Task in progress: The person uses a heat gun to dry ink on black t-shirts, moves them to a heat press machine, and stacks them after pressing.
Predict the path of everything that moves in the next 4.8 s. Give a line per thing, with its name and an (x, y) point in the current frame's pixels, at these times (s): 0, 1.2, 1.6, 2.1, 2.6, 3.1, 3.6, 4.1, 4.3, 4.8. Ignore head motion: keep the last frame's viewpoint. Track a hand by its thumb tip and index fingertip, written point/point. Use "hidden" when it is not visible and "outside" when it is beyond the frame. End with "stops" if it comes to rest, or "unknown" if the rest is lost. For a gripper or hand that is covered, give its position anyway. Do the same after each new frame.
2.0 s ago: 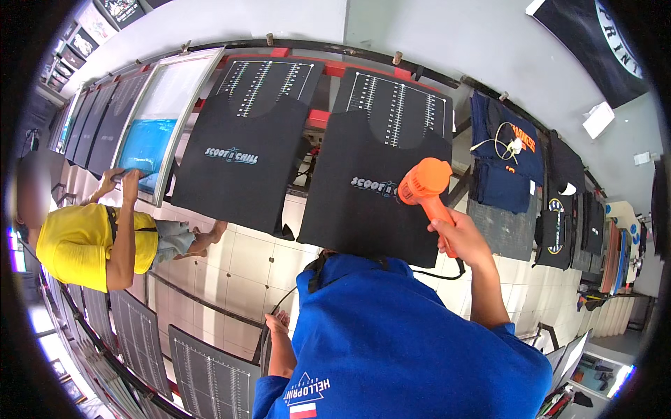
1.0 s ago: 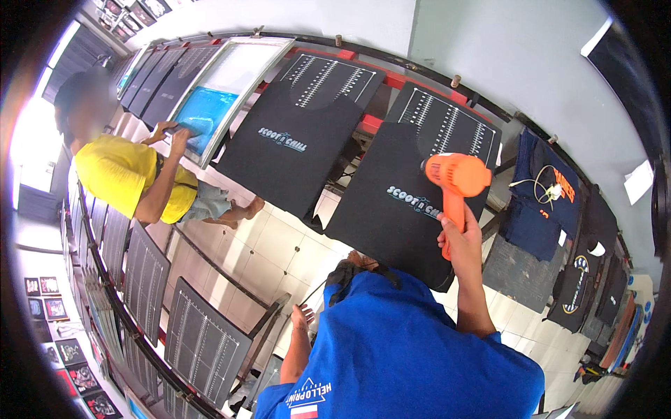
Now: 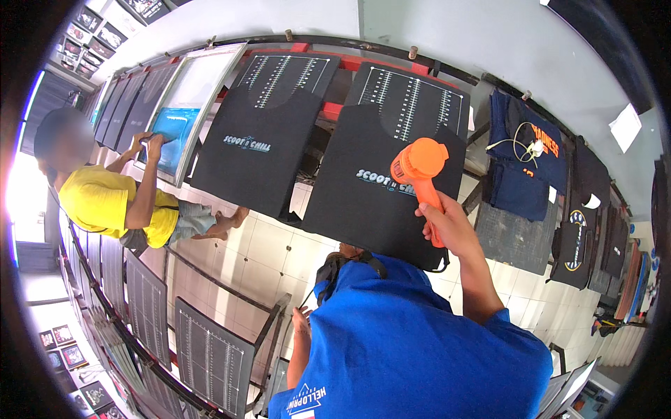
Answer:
orange heat gun: (420, 171) (438, 190) (439, 188) (382, 166) (379, 162) (389, 167) (442, 180) (462, 186) (461, 187) (450, 181)
right hand: (423, 205)/(418, 200) (440, 224)/(436, 220) (442, 220)/(438, 214) (390, 199)/(387, 196) (386, 196)/(382, 192) (394, 201)/(391, 196) (444, 217)/(441, 209) (463, 222)/(460, 216) (464, 221)/(460, 217) (452, 219)/(448, 211)

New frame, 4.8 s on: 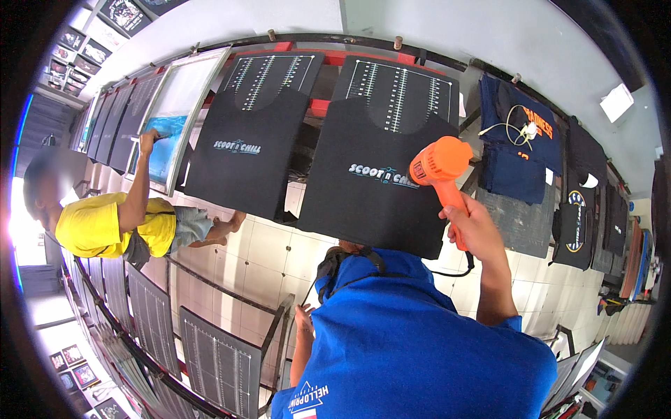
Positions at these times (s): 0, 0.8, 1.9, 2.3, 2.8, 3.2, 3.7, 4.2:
orange heat gun: (442, 170) (444, 174) (419, 166) (413, 162) (408, 157) (403, 157) (372, 156) (386, 137)
right hand: (448, 208)/(443, 200) (454, 214)/(451, 201) (433, 206)/(427, 193) (425, 200)/(421, 192) (422, 192)/(417, 185) (415, 193)/(410, 185) (386, 191)/(386, 173) (402, 194)/(396, 166)

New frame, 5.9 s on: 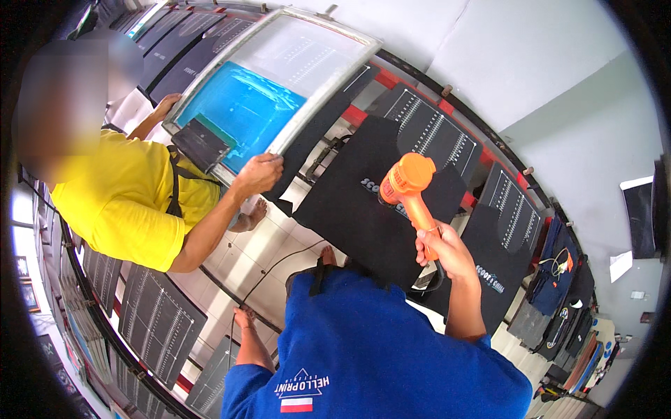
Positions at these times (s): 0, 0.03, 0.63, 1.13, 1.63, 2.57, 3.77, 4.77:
orange heat gun: (409, 186) (406, 184) (388, 173) (382, 173) (386, 171) (395, 181) (419, 188) (418, 193)
left hand: (234, 304)/(245, 308) (234, 304)/(244, 309) (206, 286)/(219, 285) (236, 310)/(246, 310) (262, 283)/(270, 287) (317, 199)/(310, 188) stops
right hand: (420, 231)/(418, 233) (417, 228)/(416, 231) (393, 216)/(394, 221) (392, 216)/(391, 219) (391, 216)/(390, 219) (400, 224)/(398, 227) (417, 230)/(414, 231) (420, 236)/(417, 239)

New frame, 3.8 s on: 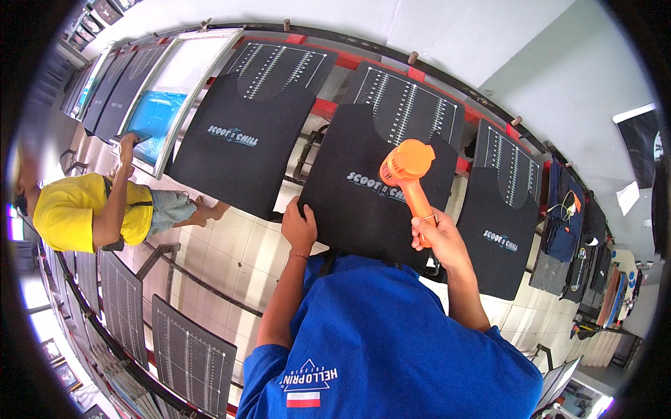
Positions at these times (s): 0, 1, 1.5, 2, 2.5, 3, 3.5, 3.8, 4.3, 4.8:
orange heat gun: (408, 173) (409, 180) (406, 183) (409, 186) (416, 190) (420, 192) (432, 196) (443, 197) (458, 207) (463, 213)
left hand: (306, 206)/(298, 197) (306, 206)/(298, 198) (306, 206)/(299, 197) (306, 206)/(299, 197) (305, 205)/(299, 197) (305, 205)/(299, 197) (317, 213)/(299, 197) (329, 228)/(311, 210) (339, 234)/(316, 214) (343, 235)/(320, 215)
right hand: (415, 218)/(413, 218) (420, 223)/(418, 226) (419, 225)/(417, 227) (418, 230)/(417, 231) (420, 236)/(420, 236) (430, 234)/(427, 234) (435, 235)/(433, 235) (440, 236)/(437, 238) (453, 241)/(448, 241) (455, 246)/(450, 246)

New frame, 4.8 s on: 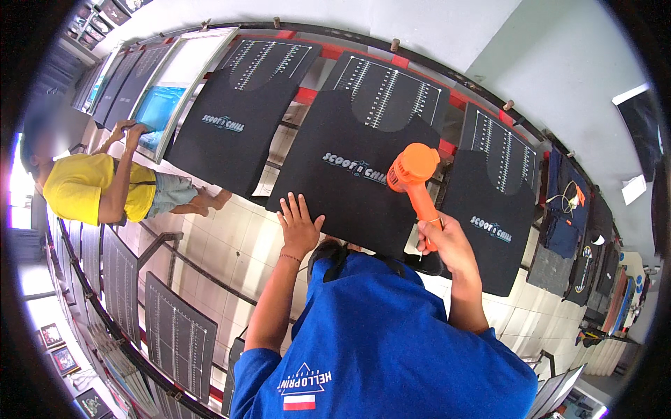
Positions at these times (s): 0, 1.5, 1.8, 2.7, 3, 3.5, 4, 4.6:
orange heat gun: (413, 176) (360, 160) (333, 151) (173, 352) (171, 348) (184, 349) hidden hidden
black printed t-shirt: (353, 175) (353, 175) (353, 175) (353, 175) (353, 175) (353, 175) (350, 187) (536, 272)
left hand: (321, 217)/(299, 196) (294, 302)/(298, 304) (293, 295)/(297, 297) (299, 345)/(295, 336) (292, 339)/(290, 330) (251, 197)/(260, 192) (272, 222)/(275, 199) (551, 192)/(539, 159)
right hand: (423, 222)/(419, 224) (387, 195)/(386, 198) (364, 187)/(363, 189) (205, 332)/(189, 327) (208, 334)/(189, 317) (411, 207)/(425, 198) (390, 263)/(379, 263) (558, 332)/(562, 313)

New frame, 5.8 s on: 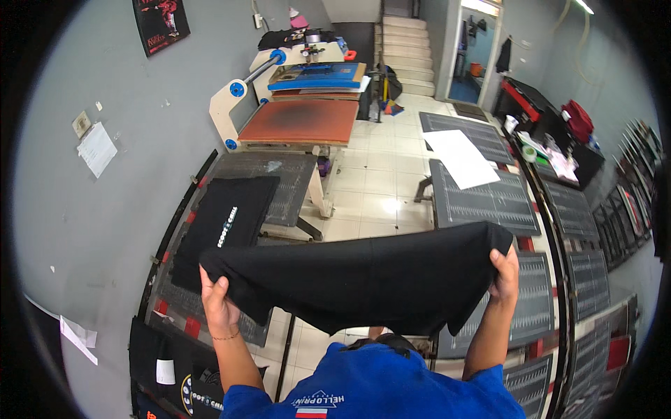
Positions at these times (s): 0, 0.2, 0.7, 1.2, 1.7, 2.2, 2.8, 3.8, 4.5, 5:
black printed t-shirt: (356, 281) (351, 173) (298, 96) (310, 92) (314, 139) (323, 149) (319, 135) stops
white paper sheet: (460, 158) (460, 158) hidden hidden hidden hidden hidden (455, 163) (463, 173) (353, 70)
left hand: (222, 278)/(212, 249) (219, 190)/(214, 177) (221, 106)/(223, 106) (289, 108)/(275, 119) (346, 163)/(343, 165) (368, 174)/(367, 176) (319, 111)/(309, 110) (294, 97)/(284, 99) (380, 133)/(382, 136) (369, 117)/(362, 119)
right hand: (493, 251)/(488, 231) (462, 122)/(451, 117) (331, 37)/(327, 41) (340, 56)/(333, 58) (361, 106)/(361, 110) (370, 112)/(370, 114) (309, 102)/(303, 97) (442, 133)/(445, 133) (476, 150)/(479, 150) (368, 68)/(366, 68)

